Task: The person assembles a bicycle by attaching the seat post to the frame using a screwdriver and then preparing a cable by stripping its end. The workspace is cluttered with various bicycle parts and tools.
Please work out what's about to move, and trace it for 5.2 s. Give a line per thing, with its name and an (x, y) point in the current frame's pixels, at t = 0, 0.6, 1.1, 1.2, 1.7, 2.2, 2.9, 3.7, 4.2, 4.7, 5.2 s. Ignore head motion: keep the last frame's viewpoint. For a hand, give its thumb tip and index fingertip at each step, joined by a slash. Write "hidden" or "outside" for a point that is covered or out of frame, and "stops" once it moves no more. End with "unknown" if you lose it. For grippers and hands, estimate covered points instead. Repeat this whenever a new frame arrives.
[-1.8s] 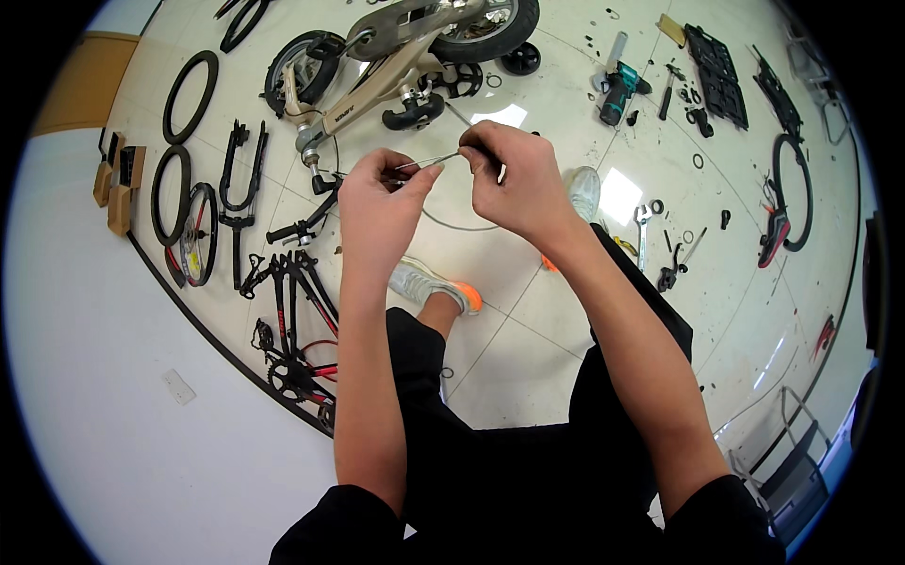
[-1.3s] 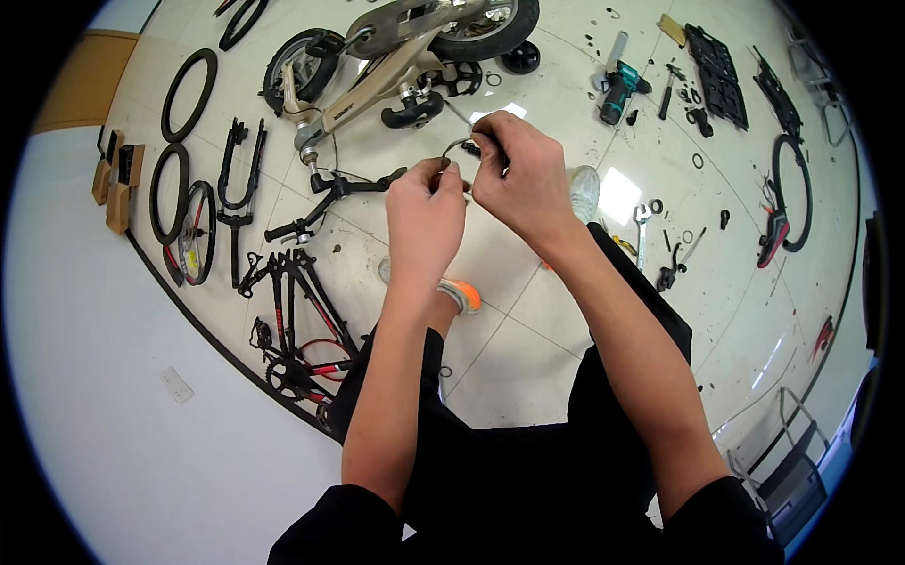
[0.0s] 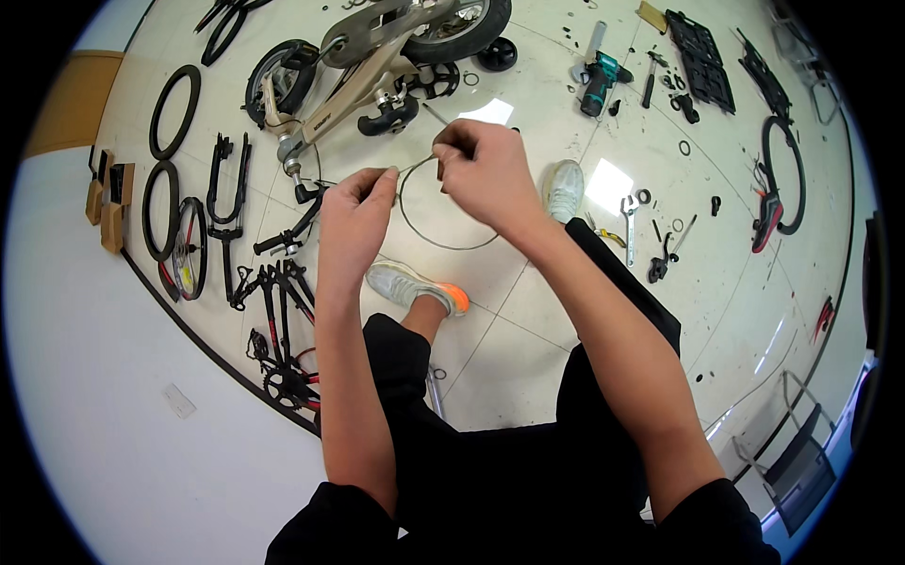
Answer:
coiled silver steel cable: (450, 202) (425, 172) (380, 228) (381, 227) (404, 188) (382, 205) (390, 221) (397, 222) (407, 220) (384, 230) (382, 234)
left hand: (393, 171)/(395, 180) (393, 173)/(389, 166) (400, 171)/(407, 166) (405, 170)/(412, 167) (426, 183)/(438, 189) (402, 208)/(417, 193) (364, 199)/(404, 184) (372, 187)/(391, 190) (368, 179)/(390, 180) (350, 186)/(371, 189) (363, 190)/(377, 202)
right hand: (445, 150)/(441, 148) (448, 131)/(438, 138) (413, 169)/(402, 174) (418, 173)/(410, 177) (434, 136)/(425, 145) (403, 160)/(396, 153) (398, 162)/(401, 159) (414, 176)/(407, 170) (420, 176)/(414, 171) (393, 183)/(405, 174) (393, 189)/(410, 182)

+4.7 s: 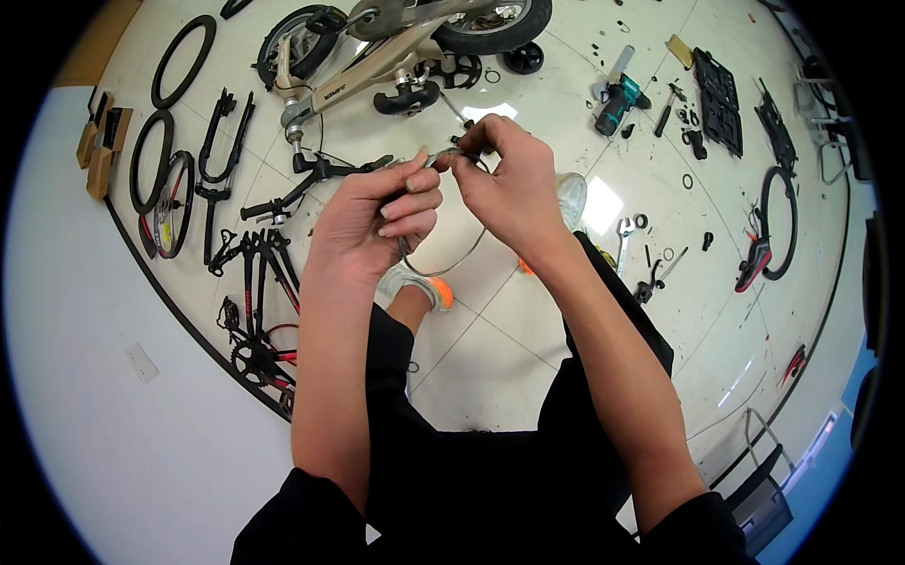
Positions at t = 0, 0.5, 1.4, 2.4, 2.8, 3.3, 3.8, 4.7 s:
coiled silver steel cable: (440, 210) (438, 216) (452, 158) (474, 205) (484, 213) (474, 228) (454, 243) (450, 267)
left hand: (413, 152)/(436, 160) (434, 158)/(445, 177) (473, 172)/(476, 178) (440, 159)/(438, 163) (454, 167)/(450, 173) (448, 173)/(441, 185) (437, 182)/(424, 182) (446, 199)/(446, 211)
right hand: (459, 160)/(474, 152) (454, 167)/(474, 164) (490, 143)/(482, 123) (497, 128)/(492, 136) (497, 148)/(499, 152) (487, 176)/(482, 167) (477, 204)/(479, 207) (475, 208)/(460, 198)

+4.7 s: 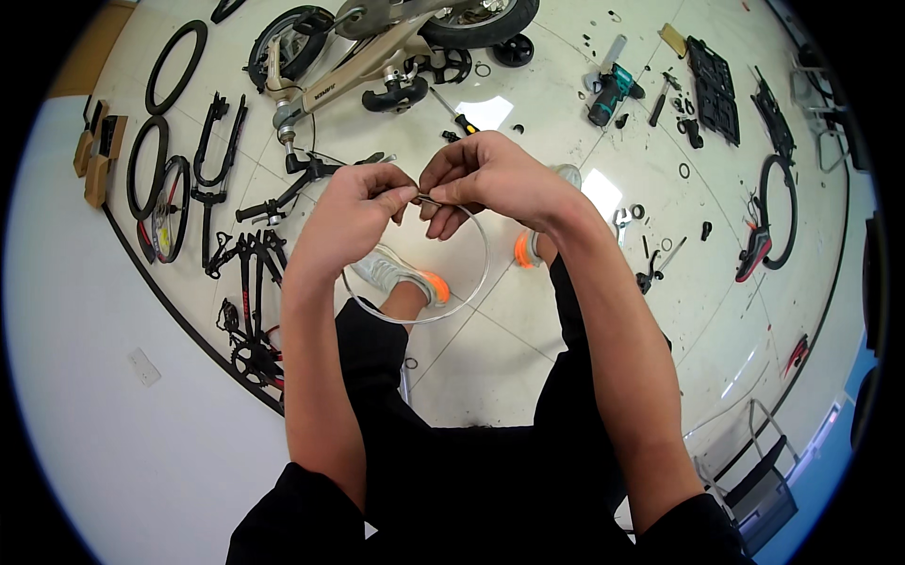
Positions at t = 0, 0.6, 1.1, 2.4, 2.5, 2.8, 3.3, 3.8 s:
coiled silver steel cable: (416, 260) (428, 259) (436, 255) (329, 215) (329, 215) (334, 217) (294, 161) (291, 156)
left hand: (410, 191)/(412, 203) (421, 190)/(423, 202) (418, 188)/(410, 201) (303, 160)/(313, 171) (303, 161)/(313, 171) (311, 164)/(319, 174) (280, 153)/(313, 143) (288, 146)/(302, 135)
right hand: (437, 199)/(423, 189) (455, 200)/(440, 189) (437, 182)/(428, 189) (328, 144)/(326, 152) (329, 145)/(327, 153) (329, 152)/(331, 162) (376, 124)/(380, 118) (419, 108)/(418, 96)

